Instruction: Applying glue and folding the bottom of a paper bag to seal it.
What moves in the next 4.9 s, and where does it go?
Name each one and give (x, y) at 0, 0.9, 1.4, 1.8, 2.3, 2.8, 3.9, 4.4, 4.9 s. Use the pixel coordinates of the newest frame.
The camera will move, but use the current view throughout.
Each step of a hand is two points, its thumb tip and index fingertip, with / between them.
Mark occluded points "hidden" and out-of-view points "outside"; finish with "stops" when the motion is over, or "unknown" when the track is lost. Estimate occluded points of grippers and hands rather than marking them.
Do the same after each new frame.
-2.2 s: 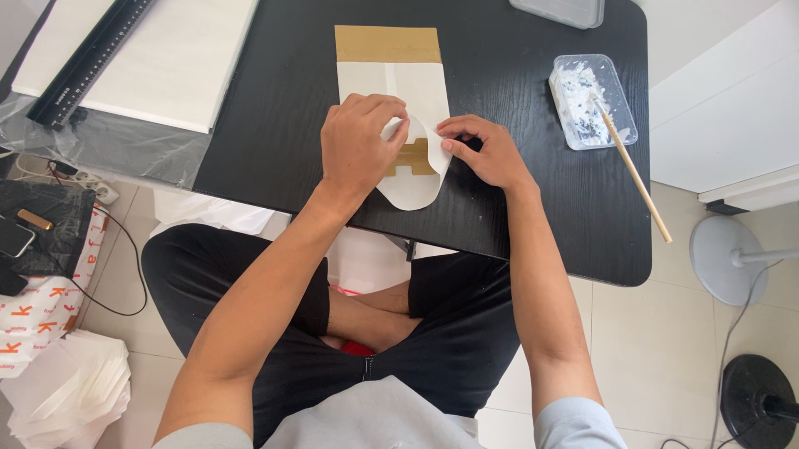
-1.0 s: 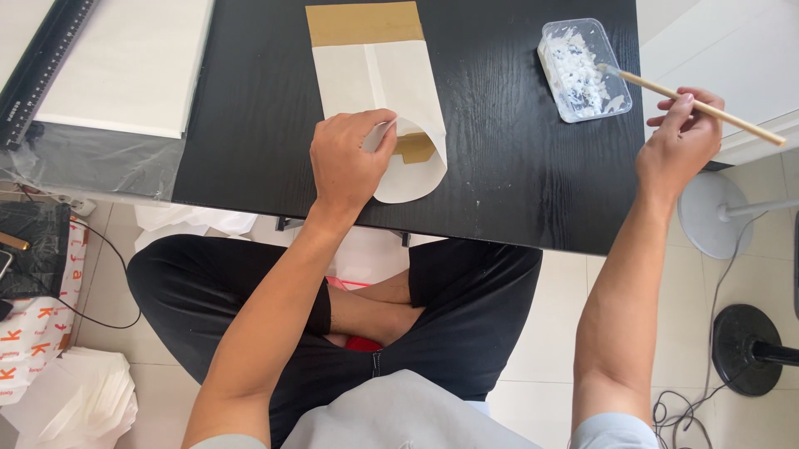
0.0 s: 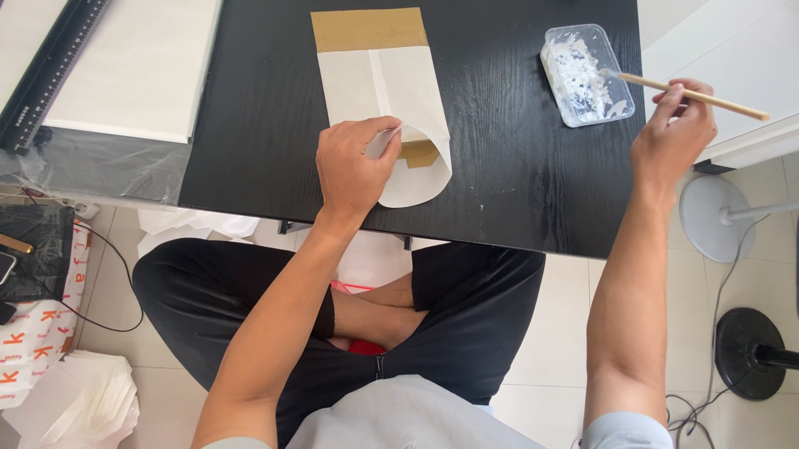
wooden glue brush: (683, 94) (654, 61) (661, 57) (645, 55) (672, 82) (592, 149) (541, 190) (538, 200) (589, 184)
right hand: (679, 87)/(668, 85) (651, 55)/(642, 52) (648, 53)/(637, 46) (637, 50)/(623, 46) (724, 105)/(712, 95) (621, 148)/(625, 143) (512, 167)/(519, 164) (507, 173)/(516, 175) (625, 189)/(646, 180)

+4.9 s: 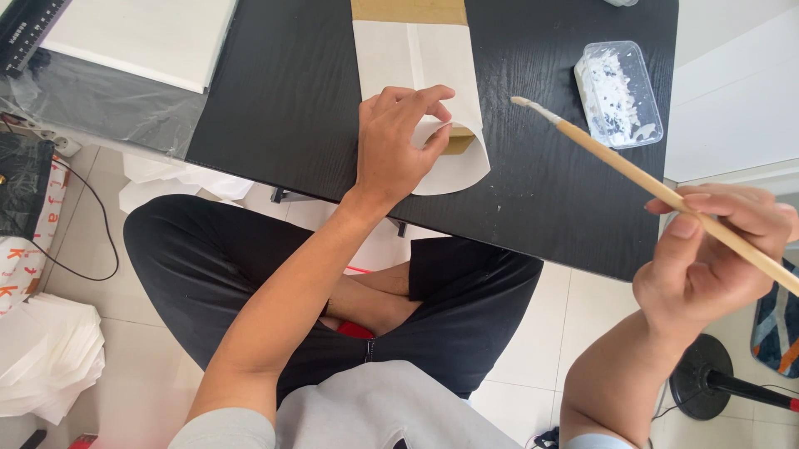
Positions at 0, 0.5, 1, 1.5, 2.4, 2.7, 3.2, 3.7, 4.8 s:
wooden glue brush: (662, 192) (725, 155) (689, 130) (680, 140) stops
left hand: (442, 124)/(452, 95) (445, 121)/(457, 89) (453, 124)/(455, 114) (453, 123)/(451, 123) (446, 132)/(447, 137) (449, 130)/(454, 122) (399, 77)/(391, 100) (353, 74)/(362, 69) (372, 91)/(378, 98)
right hand: (684, 203)/(707, 197) (739, 165)/(737, 158) (696, 141)/(692, 132) (687, 171)/(690, 164) (650, 207)/(650, 196) (639, 206)/(644, 195) (602, 203)/(604, 195) (432, 190)/(418, 158) (400, 194)/(389, 193)

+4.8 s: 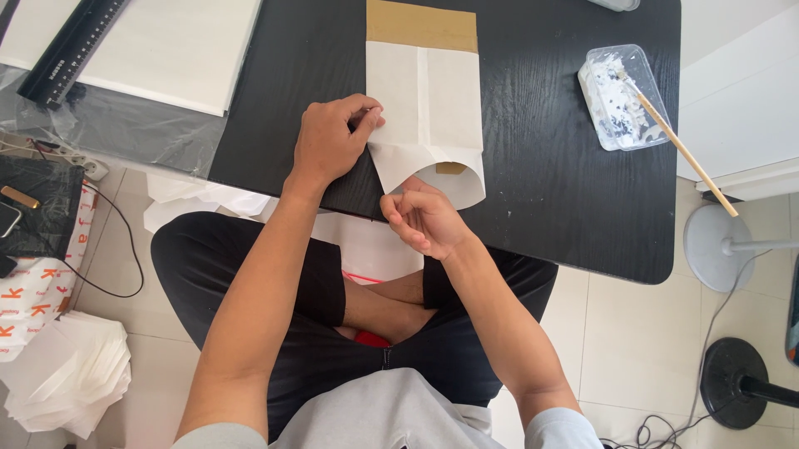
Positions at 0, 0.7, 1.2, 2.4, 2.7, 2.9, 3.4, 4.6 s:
left hand: (373, 109)/(379, 116) (372, 107)/(378, 115) (385, 112)/(383, 123) (386, 124)/(383, 123) (381, 122)/(382, 118) stops
right hand: (403, 206)/(393, 206) (423, 226)/(395, 179) (424, 208)/(408, 146) (543, 113)/(533, 87) (491, 109)/(480, 102) (481, 118)/(475, 117) (470, 127)/(468, 108) (467, 140)/(457, 123)

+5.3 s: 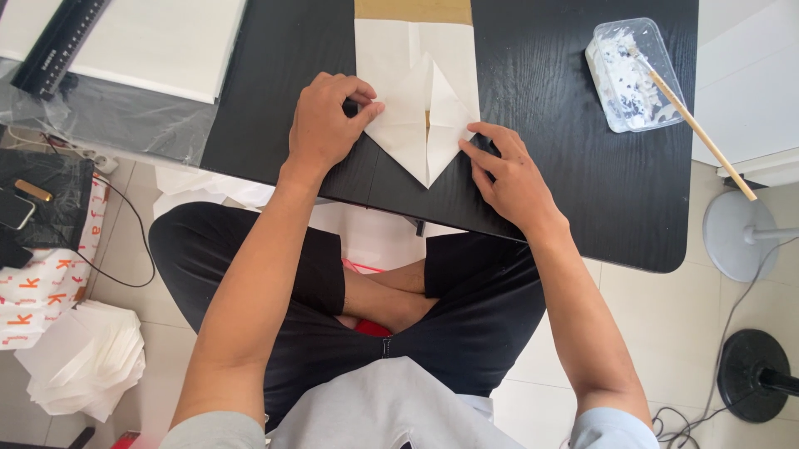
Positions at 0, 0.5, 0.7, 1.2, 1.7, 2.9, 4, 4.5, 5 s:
white paper bag with brown band: (417, 77) (416, 77) (418, 79) (418, 79) (419, 79) (382, 76) (381, 76) (412, 70) (413, 77)
left hand: (376, 106)/(370, 101) (378, 105)/(372, 102) (379, 105)/(373, 102) (377, 106)/(372, 104) (376, 106)/(375, 105) (415, 146)/(402, 148) (411, 146)/(398, 147) (386, 126)/(383, 119) (372, 120)/(374, 116)
right hand: (476, 165)/(459, 147) (482, 165)/(467, 144) (486, 174)/(462, 154) (470, 189)/(442, 174) (473, 205)/(428, 193) (421, 206)/(433, 167) (489, 155)/(494, 143) (471, 177)/(476, 176) (459, 120)/(457, 107)

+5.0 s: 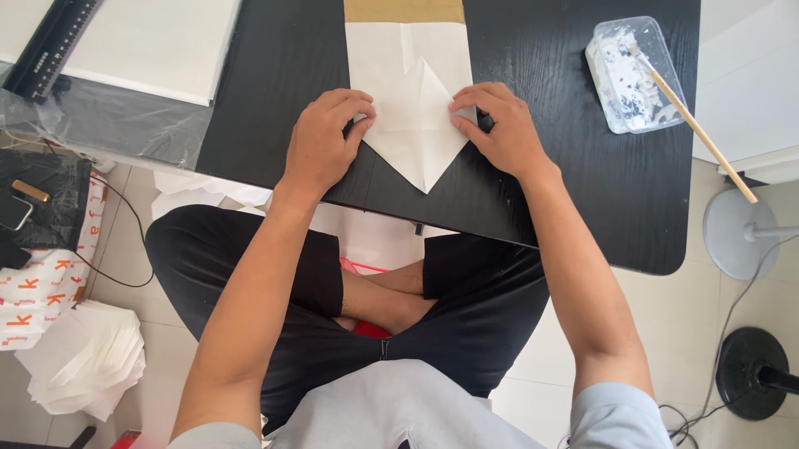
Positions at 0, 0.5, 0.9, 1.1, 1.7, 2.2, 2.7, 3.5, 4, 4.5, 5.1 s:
left hand: (368, 122)/(370, 118) (410, 204)/(409, 177) (412, 209)/(415, 176) (414, 210)/(416, 175) (414, 212)/(414, 182) (414, 211)/(420, 187) (414, 213)/(423, 190) (359, 110)/(355, 101) (363, 110)/(359, 103) (362, 107)/(362, 111) (360, 107)/(361, 110)
right hand: (456, 121)/(454, 108) (453, 119)/(449, 107) (453, 124)/(449, 106) (451, 134)/(455, 122) (442, 197)/(432, 192) (444, 199)/(426, 193) (454, 194)/(437, 193) (459, 110)/(460, 104) (446, 109)/(446, 102) (446, 110)/(448, 91) (425, 82)/(429, 67)

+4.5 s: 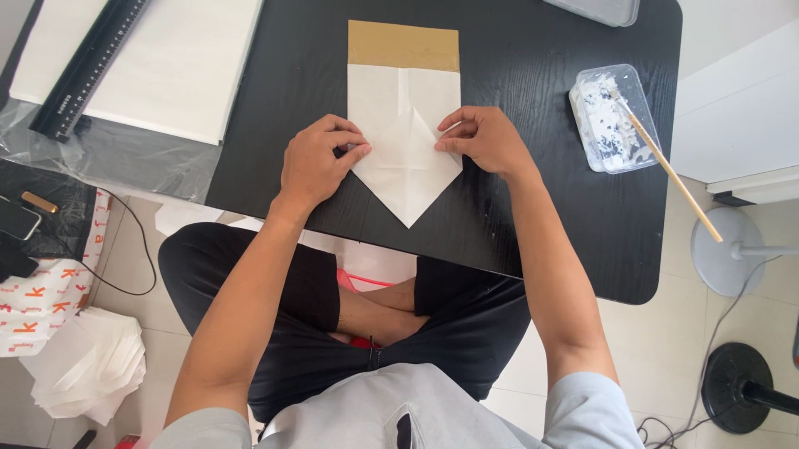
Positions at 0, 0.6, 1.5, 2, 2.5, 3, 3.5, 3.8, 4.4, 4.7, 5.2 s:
white paper bag with brown band: (404, 116) (397, 113) (405, 123) (405, 122) (401, 119) (385, 111) (383, 112) (392, 120) (397, 125) stops
right hand: (440, 149)/(443, 131) (421, 124)/(425, 110) (431, 137)/(432, 135) (422, 128)/(421, 120) (430, 138)/(429, 123) (412, 117)/(413, 104) (400, 111)/(400, 101) (407, 116)/(403, 102) (376, 135)/(377, 134) (384, 146)/(386, 142) (409, 120)/(412, 111)

